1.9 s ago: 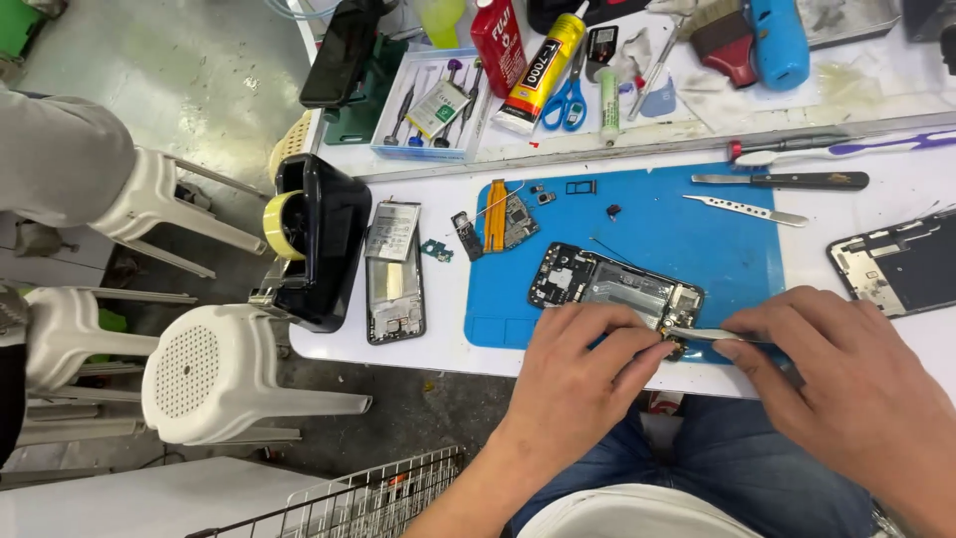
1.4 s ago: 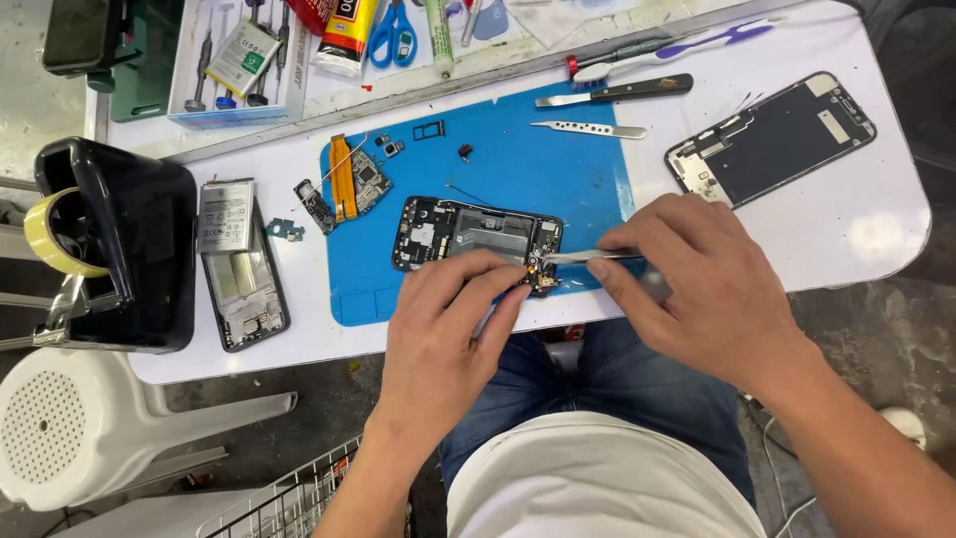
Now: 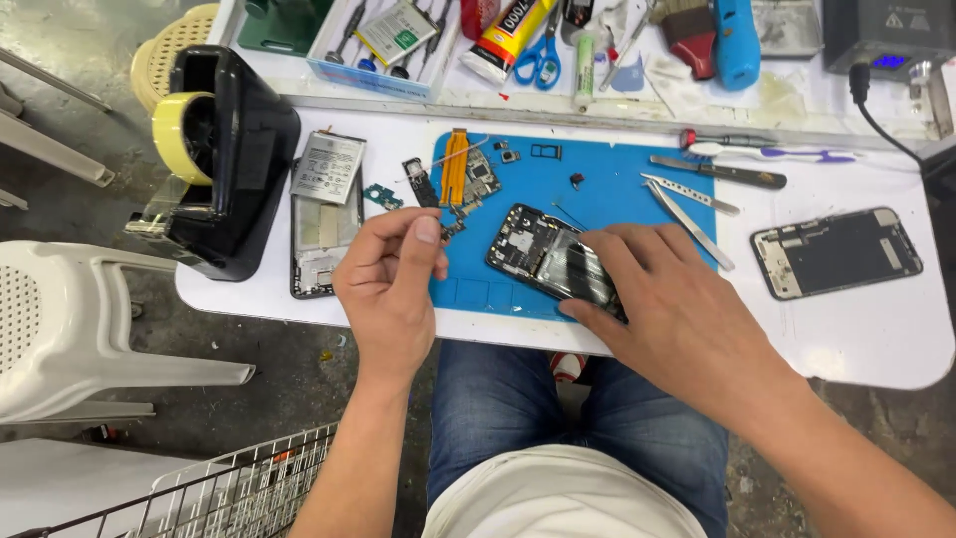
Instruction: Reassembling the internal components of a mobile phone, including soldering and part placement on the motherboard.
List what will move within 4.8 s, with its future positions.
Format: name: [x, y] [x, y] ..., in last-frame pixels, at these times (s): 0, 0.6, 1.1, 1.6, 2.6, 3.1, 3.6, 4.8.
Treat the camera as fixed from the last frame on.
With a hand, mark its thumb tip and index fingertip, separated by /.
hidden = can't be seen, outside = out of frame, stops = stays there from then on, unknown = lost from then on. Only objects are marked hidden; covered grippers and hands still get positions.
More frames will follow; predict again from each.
black phone chassis: [559, 263] [509, 178] [353, 46] [363, 35] stops
small black and gold circuit board: [451, 227] [423, 222] [437, 231] [456, 227] [707, 375] [687, 375] [695, 381] [674, 383]
left hand: [426, 229]/[435, 219] [390, 233]/[403, 227] [404, 244]/[419, 240] [429, 235]/[440, 227] [683, 399]/[683, 357] [666, 394]/[666, 353] [658, 388]/[675, 380] [658, 405]/[658, 378]
right hand: [571, 312]/[583, 240] [531, 235]/[544, 164] [392, 71]/[354, 8] [467, 46]/[468, 38] [730, 367]/[719, 379] [717, 374]/[701, 373] [711, 384]/[703, 367] [697, 393]/[692, 372]

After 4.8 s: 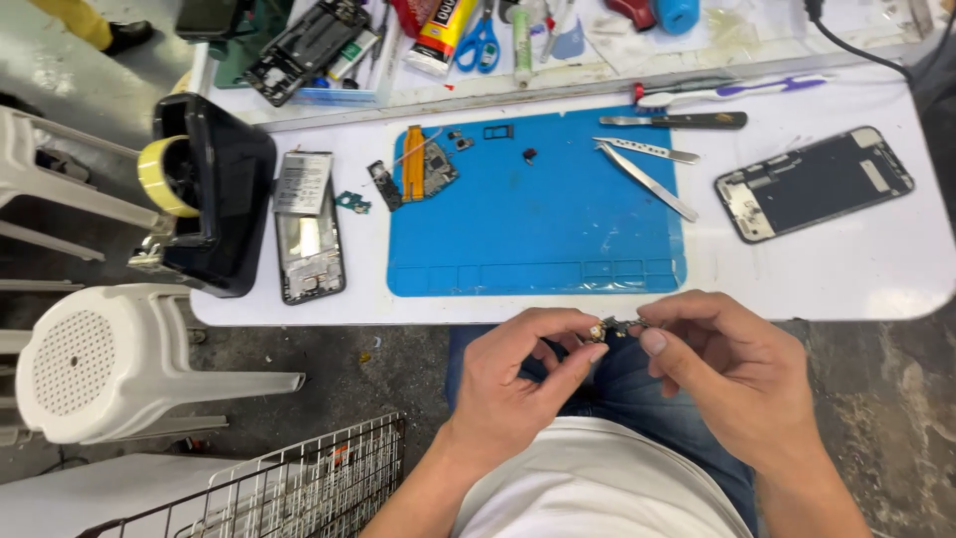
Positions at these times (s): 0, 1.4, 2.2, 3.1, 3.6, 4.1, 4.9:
small black and gold circuit board: [618, 327] [619, 346] [602, 338] [599, 326] stops
left hand: [599, 349]/[595, 323] [591, 372]/[603, 336] [570, 352]/[588, 314] [576, 345]/[582, 309] [576, 340]/[582, 301] [576, 342]/[582, 303] [577, 345]/[580, 309]
right hand: [650, 336]/[646, 316] [638, 360]/[651, 305] [640, 342]/[629, 310] [634, 349]/[631, 324] stops

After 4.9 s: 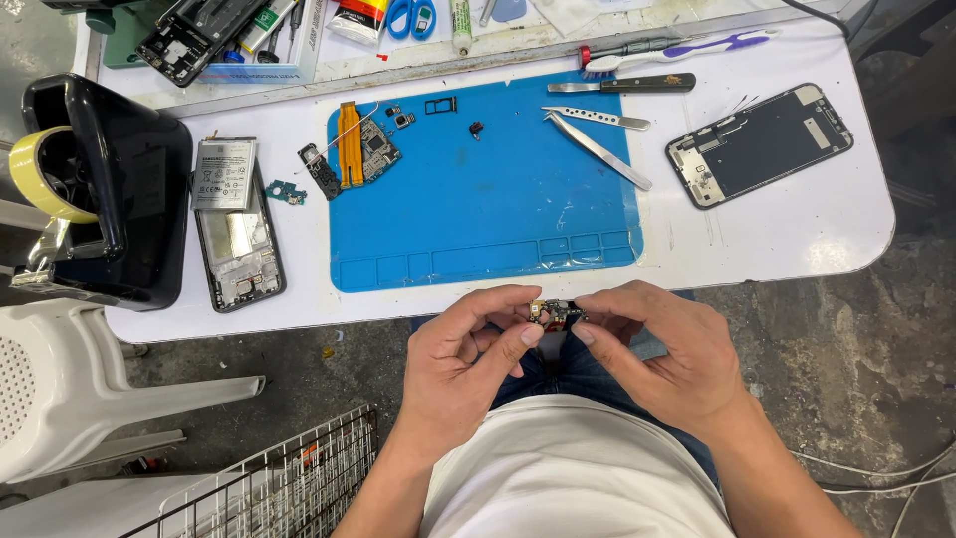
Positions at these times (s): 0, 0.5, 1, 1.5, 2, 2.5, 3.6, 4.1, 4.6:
small black and gold circuit board: [556, 312] [557, 313] [556, 319] [555, 306] [530, 198] [531, 187] [531, 187] [531, 187] [543, 178]
left hand: [533, 333]/[534, 295] [536, 335]/[537, 298] [538, 335]/[543, 310] [542, 325]/[546, 288] [518, 187]/[554, 171] [513, 169]/[545, 150] [506, 168]/[545, 162] [515, 164]/[549, 160] [543, 188]/[552, 165]
right hand: [585, 332]/[584, 307] [589, 328]/[585, 306] [587, 335]/[580, 346] [576, 333]/[563, 333] [633, 253]/[628, 248] [616, 246]/[613, 239] stops

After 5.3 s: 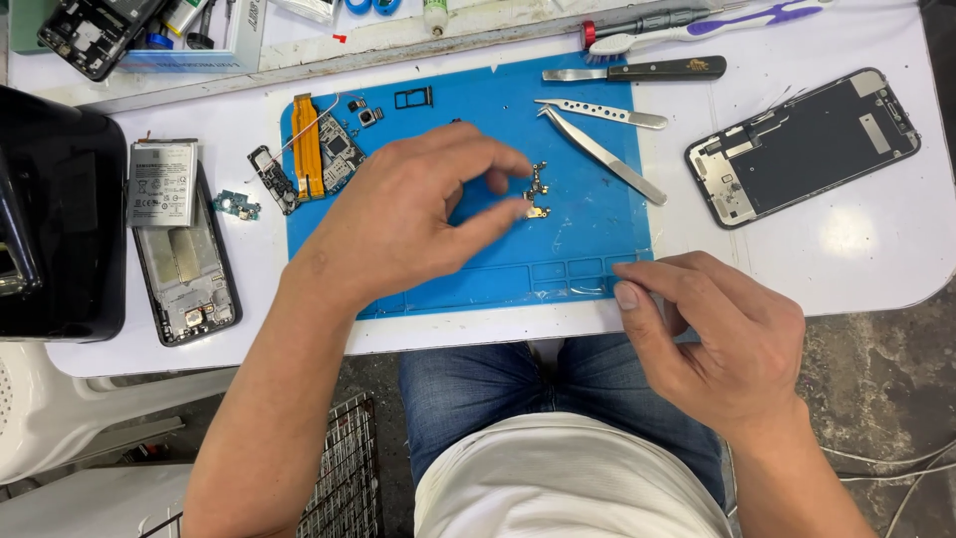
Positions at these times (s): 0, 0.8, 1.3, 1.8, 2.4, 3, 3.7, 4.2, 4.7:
small black and gold circuit board: [536, 191] [540, 196] [535, 192] [534, 196] [534, 196] [535, 197] [555, 221] [549, 228] [544, 212]
left hand: [523, 205]/[530, 177] [526, 218]/[529, 192] [527, 217]/[524, 190] [530, 227]/[521, 198] [527, 231]/[524, 198] [529, 231]/[523, 205] [532, 242]/[542, 215] [524, 247]/[541, 224] [514, 228]/[545, 206]
right hand: [626, 282]/[621, 276] [582, 212]/[575, 178] [574, 219]/[571, 191] [575, 224]/[575, 195] [577, 225]/[574, 196] [584, 223]/[574, 199] [591, 236]/[577, 189] [579, 240]/[574, 207] [586, 225]/[584, 200]

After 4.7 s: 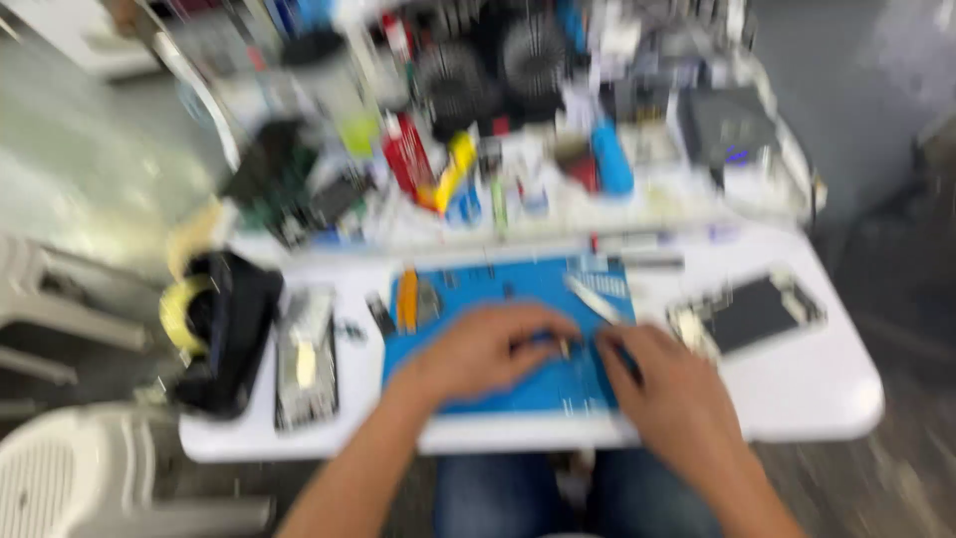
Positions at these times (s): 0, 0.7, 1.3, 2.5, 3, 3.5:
small black and gold circuit board: [575, 345] [577, 344] [573, 343] hidden [887, 338] [561, 359]
left hand: [556, 351]/[576, 338] [552, 346]/[578, 332] [550, 345]/[575, 331] [552, 347]/[571, 334] [841, 342]/[888, 328] [520, 377]/[542, 351]
right hand: [606, 356]/[603, 339] [604, 350]/[595, 334] [601, 345]/[596, 331] [588, 399]/[583, 329] [915, 357]/[907, 333] [610, 361]/[601, 340]

